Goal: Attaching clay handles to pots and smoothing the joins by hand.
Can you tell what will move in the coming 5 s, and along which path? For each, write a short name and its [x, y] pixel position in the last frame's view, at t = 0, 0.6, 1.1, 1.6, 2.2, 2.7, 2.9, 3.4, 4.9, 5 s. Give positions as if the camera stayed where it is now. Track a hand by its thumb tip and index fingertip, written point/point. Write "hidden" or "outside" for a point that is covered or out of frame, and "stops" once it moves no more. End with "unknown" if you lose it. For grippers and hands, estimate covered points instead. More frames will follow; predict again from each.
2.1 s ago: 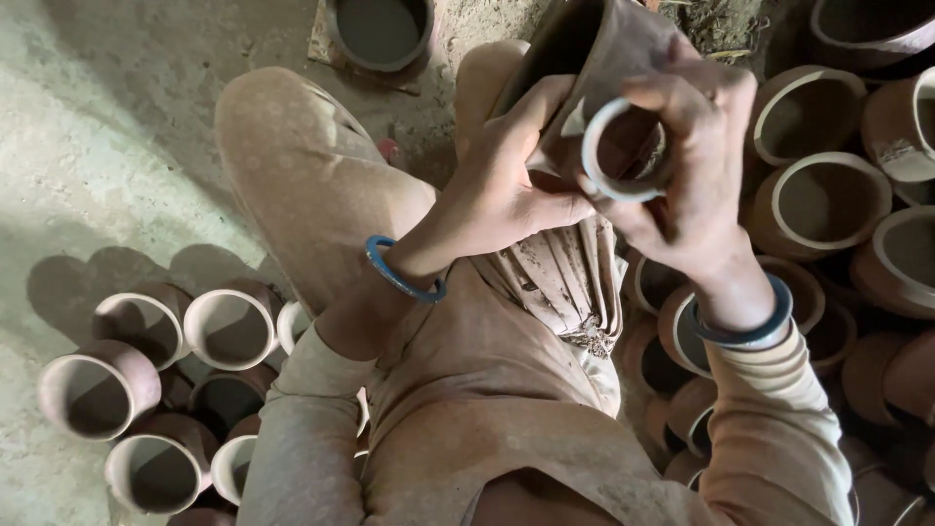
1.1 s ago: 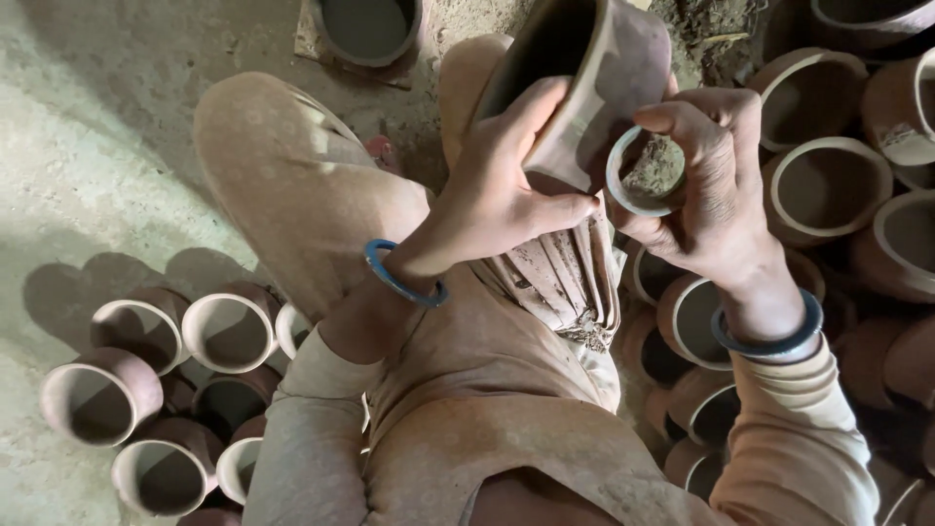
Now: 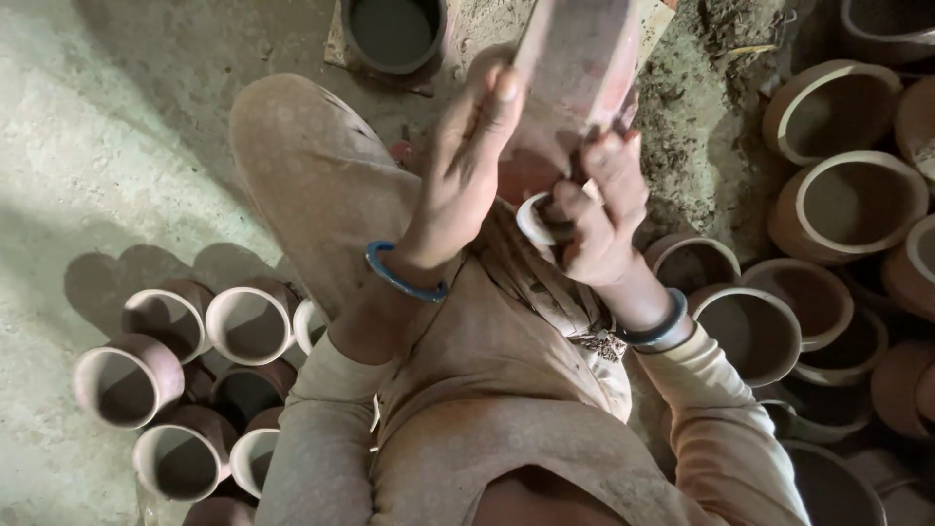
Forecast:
pinkish clay pot with rough base: [567, 85] [591, 80] [540, 138] [558, 104] [523, 133] [508, 128] [515, 143] [531, 157] [544, 170] [547, 162]
metal ring scraper: [549, 219] [601, 158] [606, 44] [529, 219] [700, 102] [651, 146] [670, 159] [619, 171] [628, 153] [673, 165]
left hand: [508, 88]/[538, 90] [544, 112]/[597, 92] [489, 161]/[501, 143] [498, 118]/[515, 147] [408, 104]/[447, 86] [405, 103]/[441, 86] [417, 96]/[458, 89] [475, 80]/[503, 104] [542, 78]/[541, 110] [530, 69]/[538, 96]
right hand: [529, 203]/[566, 189] [580, 153]/[633, 93] [624, 51]/[606, 62] [513, 219]/[537, 167] [738, 117]/[723, 71] [638, 160]/[668, 118] [640, 180]/[679, 126] [584, 205]/[615, 135] [593, 191]/[607, 123] [642, 187]/[662, 125]

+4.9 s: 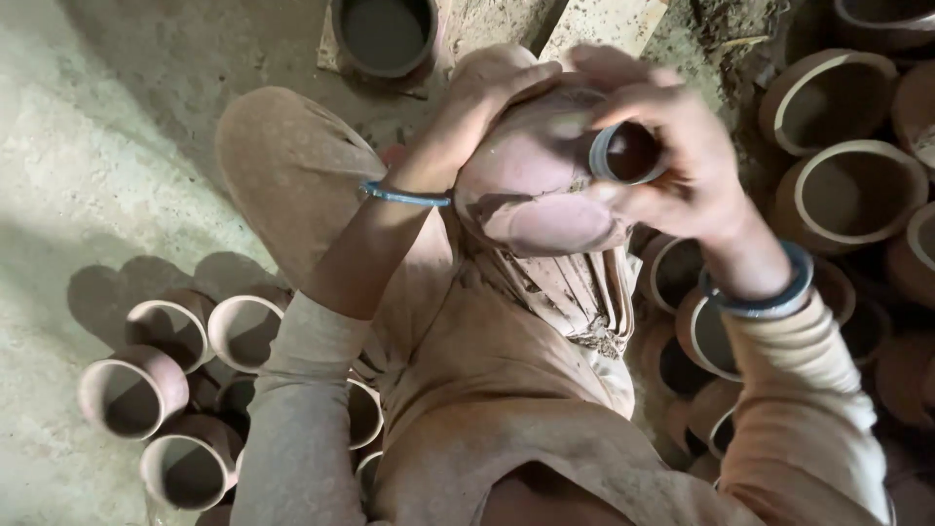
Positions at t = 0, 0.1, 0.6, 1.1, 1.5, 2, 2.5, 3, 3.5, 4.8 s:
pinkish clay pot with rough base: [544, 168] [546, 160] [544, 161] [552, 162] [547, 163] [567, 120] [578, 144] [520, 147] [522, 162] [541, 243]
metal ring scraper: [627, 152] [674, 163] [622, 184] [639, 166] [622, 172] [674, 154] [709, 121] [633, 190] [607, 191] [618, 235]
left hand: [540, 74]/[540, 106] [527, 65]/[537, 93] [530, 65]/[538, 85] [539, 69]/[547, 86] [526, 68]/[550, 66] [446, 98]/[500, 62] [521, 86]/[536, 92] [448, 65]/[477, 69] [463, 73]/[498, 85] [568, 163]/[590, 163]
right hand: [592, 192]/[605, 122] [642, 186]/[663, 122] [583, 214]/[615, 150] [611, 199]/[629, 136] [582, 205]/[610, 138] [693, 156]/[671, 135] [720, 147]/[712, 101] [607, 198]/[640, 154] [577, 204]/[618, 154] [595, 268]/[602, 214]

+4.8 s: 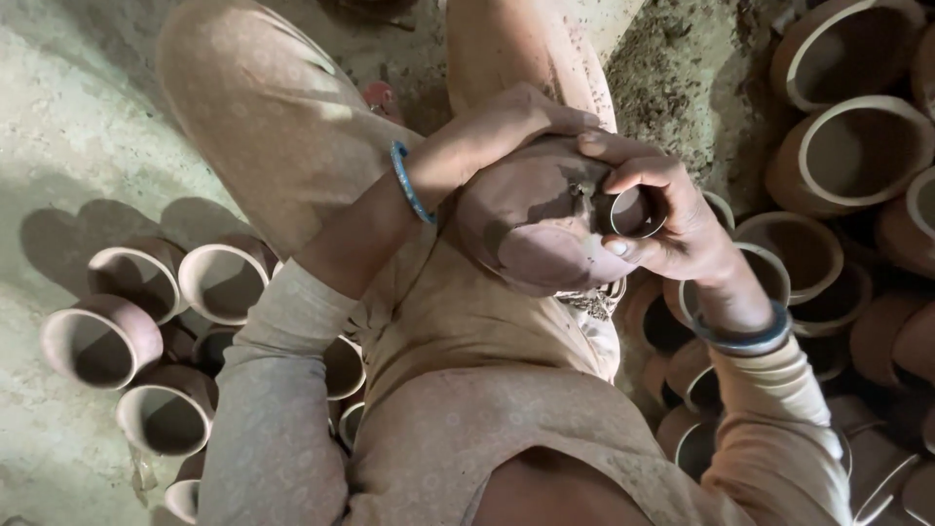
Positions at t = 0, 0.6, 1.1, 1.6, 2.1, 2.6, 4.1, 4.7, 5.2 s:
pinkish clay pot with rough base: [544, 216] [558, 232] [557, 222] [563, 214] [558, 218] [565, 227] [561, 214] [546, 230] [567, 214]
metal ring scraper: [631, 210] [605, 209] [652, 197] [686, 200] [648, 224] [658, 202] [644, 226] [596, 215] [660, 248]
left hand: [576, 129]/[599, 130] [580, 164]/[589, 147] [586, 130]/[598, 149] [586, 118]/[587, 155] [592, 123]/[598, 150] [567, 140]/[579, 164] [577, 119]/[583, 154] [566, 133]/[574, 160] [578, 120]/[580, 152]
right hand: [604, 245]/[615, 187] [602, 261]/[568, 200] [627, 231]/[631, 176] [658, 226]/[664, 171] [619, 258]/[639, 192] [619, 243]/[635, 179] [608, 241]/[644, 193] [573, 253]/[579, 182] [630, 253]/[664, 215]

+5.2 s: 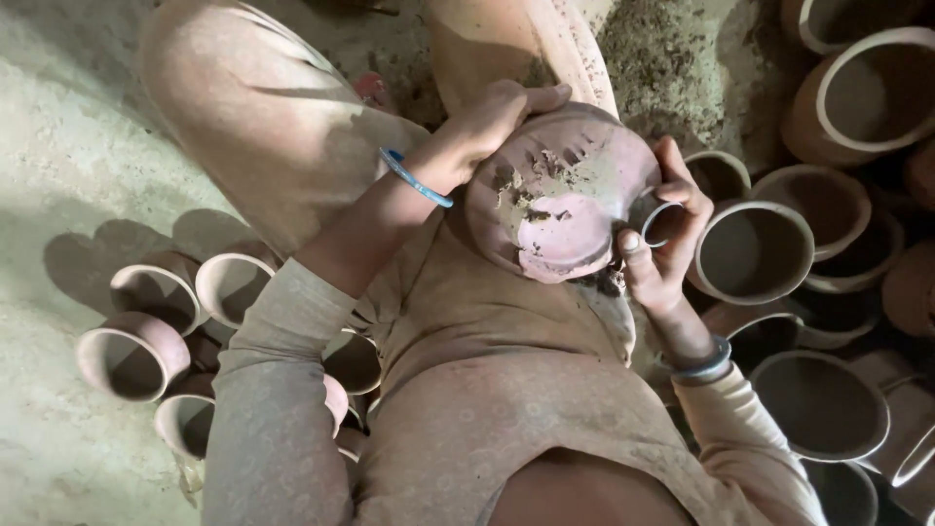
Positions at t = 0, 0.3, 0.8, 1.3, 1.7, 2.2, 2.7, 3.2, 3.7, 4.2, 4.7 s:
pinkish clay pot with rough base: [561, 191] [550, 191] [578, 193] [543, 13] [553, 5] [567, 45] [556, 6] [586, 61] [558, 14] [585, 56] [613, 64]
metal ring scraper: [657, 222] [620, 194] [687, 153] [602, 148] [553, 145] [546, 160] [539, 176] [564, 145] [593, 107] [617, 131] [642, 158]
left hand: [564, 90]/[570, 124] [574, 90]/[579, 118] [590, 87]/[589, 134] outside outside [491, 48]/[513, 88] outside [512, 83]/[528, 92] [473, 33]/[512, 70] [528, 85]/[552, 92] [588, 42]/[587, 32]
right hand: [626, 231]/[660, 186] [591, 225]/[607, 163] [661, 158]/[684, 118] [627, 137]/[649, 42] [528, 141]/[590, 57] outside [523, 154]/[576, 92] outside [590, 93]/outside [670, 2]/outside [599, 161]/[680, 84]

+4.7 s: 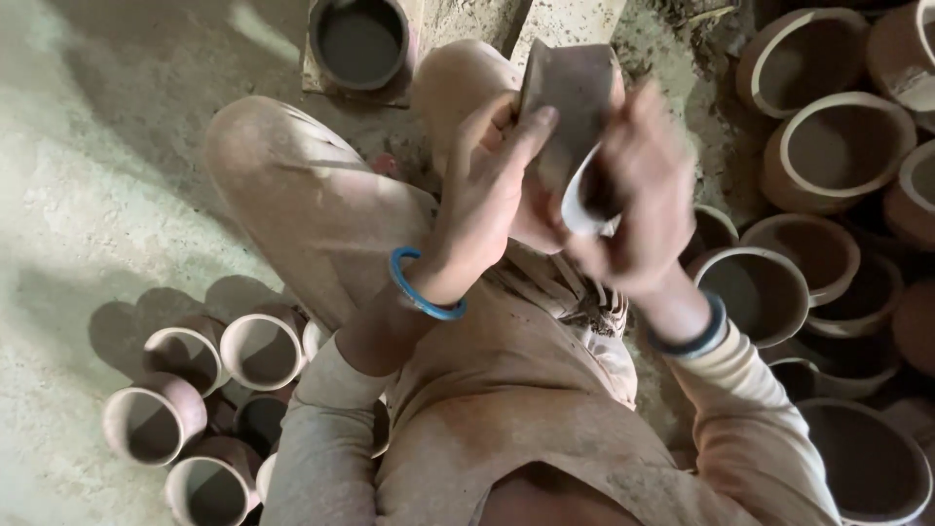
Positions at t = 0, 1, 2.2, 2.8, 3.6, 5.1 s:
pinkish clay pot with rough base: [564, 124] [623, 156] [504, 171] [516, 202] [518, 197] [533, 217]
metal ring scraper: [593, 193] hidden [612, 159] [597, 209] [601, 206] [622, 225]
left hand: [542, 109]/[546, 103] [564, 177]/[549, 198] [422, 122]/[459, 113] [502, 138]/[524, 141] [485, 115]/[517, 136] [477, 149]/[505, 153]
right hand: [562, 199]/[610, 134] [688, 126]/[633, 90] [573, 182]/[617, 138] [577, 238]/[579, 174] [580, 224]/[607, 168] [598, 240]/[612, 197]

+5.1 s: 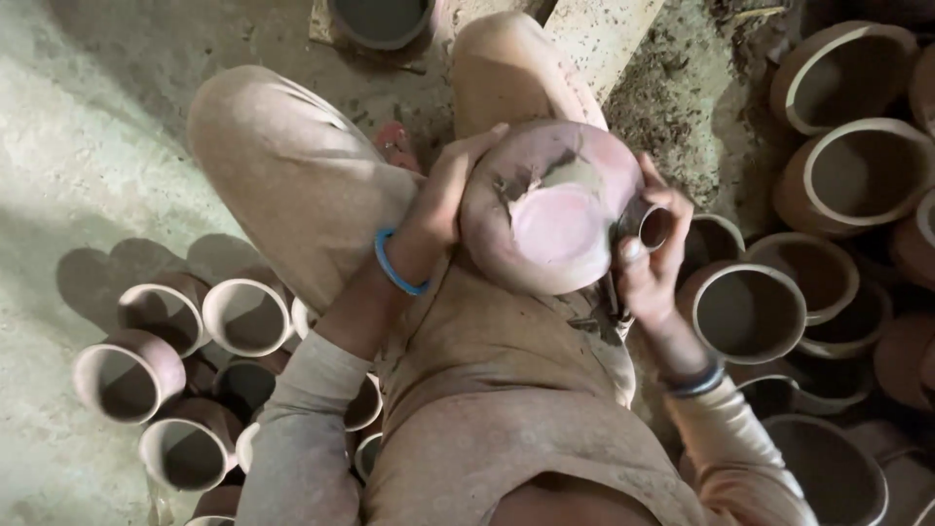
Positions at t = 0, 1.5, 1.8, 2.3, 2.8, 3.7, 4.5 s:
pinkish clay pot with rough base: [551, 206] [551, 193] [543, 217] [551, 207] [554, 217] [579, 204] [540, 209]
metal ring scraper: [647, 226] [634, 219] [611, 213] [641, 249] [635, 240] [656, 257] [610, 216]
left hand: [501, 126]/[529, 134] [538, 104]/[557, 121] [561, 124]/[585, 128] [502, 126]/[527, 135] [605, 135]/[591, 164] [529, 111]/[554, 132] [571, 114]/[564, 142]
right hand: [621, 239]/[639, 195] [603, 228]/[640, 171] [580, 248]/[583, 179] [623, 261]/[656, 216] [602, 274]/[620, 196] [638, 263]/[681, 222] [565, 255]/[579, 192]

